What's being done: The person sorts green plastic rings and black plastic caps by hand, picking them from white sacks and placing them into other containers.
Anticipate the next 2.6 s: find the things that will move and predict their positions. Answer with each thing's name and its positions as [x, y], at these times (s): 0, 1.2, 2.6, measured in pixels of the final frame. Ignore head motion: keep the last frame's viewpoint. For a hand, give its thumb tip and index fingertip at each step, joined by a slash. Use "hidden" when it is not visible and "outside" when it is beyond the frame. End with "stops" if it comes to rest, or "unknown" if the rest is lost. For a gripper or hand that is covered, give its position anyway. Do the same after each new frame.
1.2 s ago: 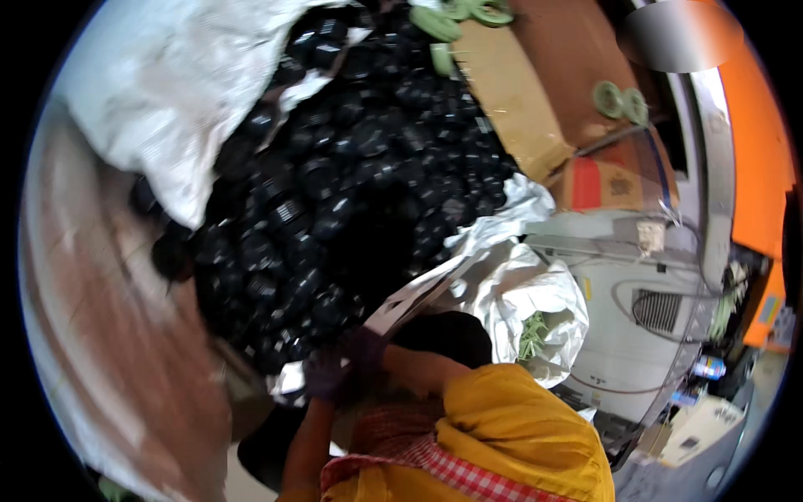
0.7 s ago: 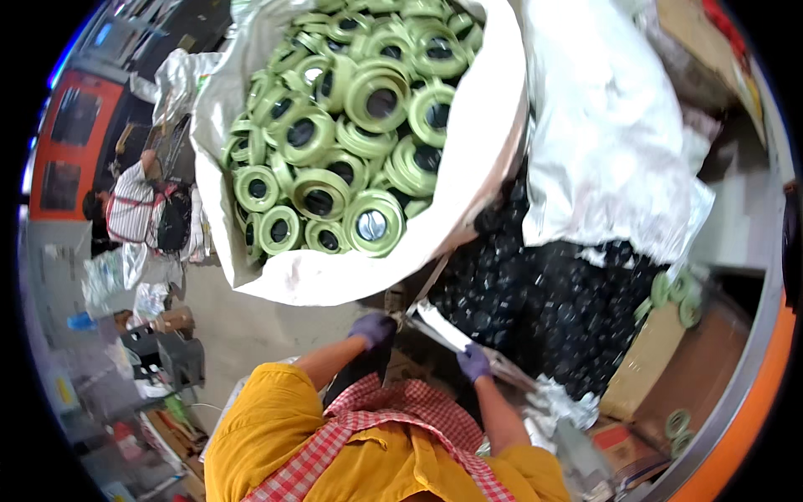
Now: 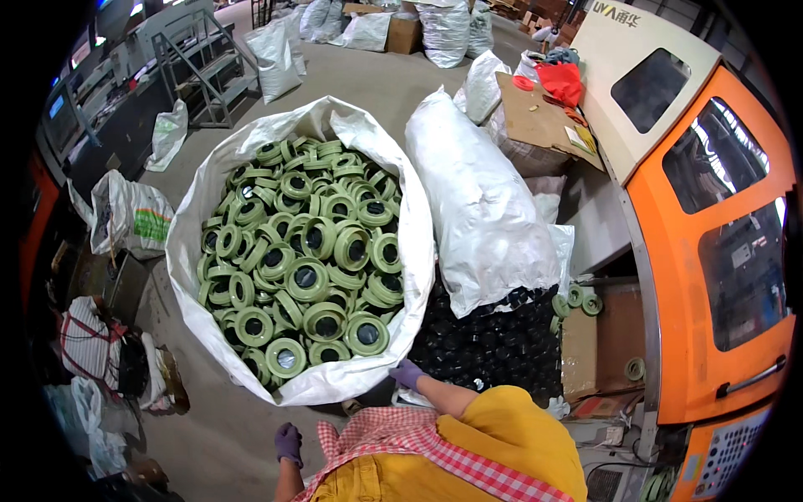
left hand: [298, 431]/[297, 428] [275, 481]/[274, 482] [132, 310]/[135, 312]
right hand: [390, 371]/[397, 371] [344, 375]/[348, 373] [194, 276]/[200, 279]

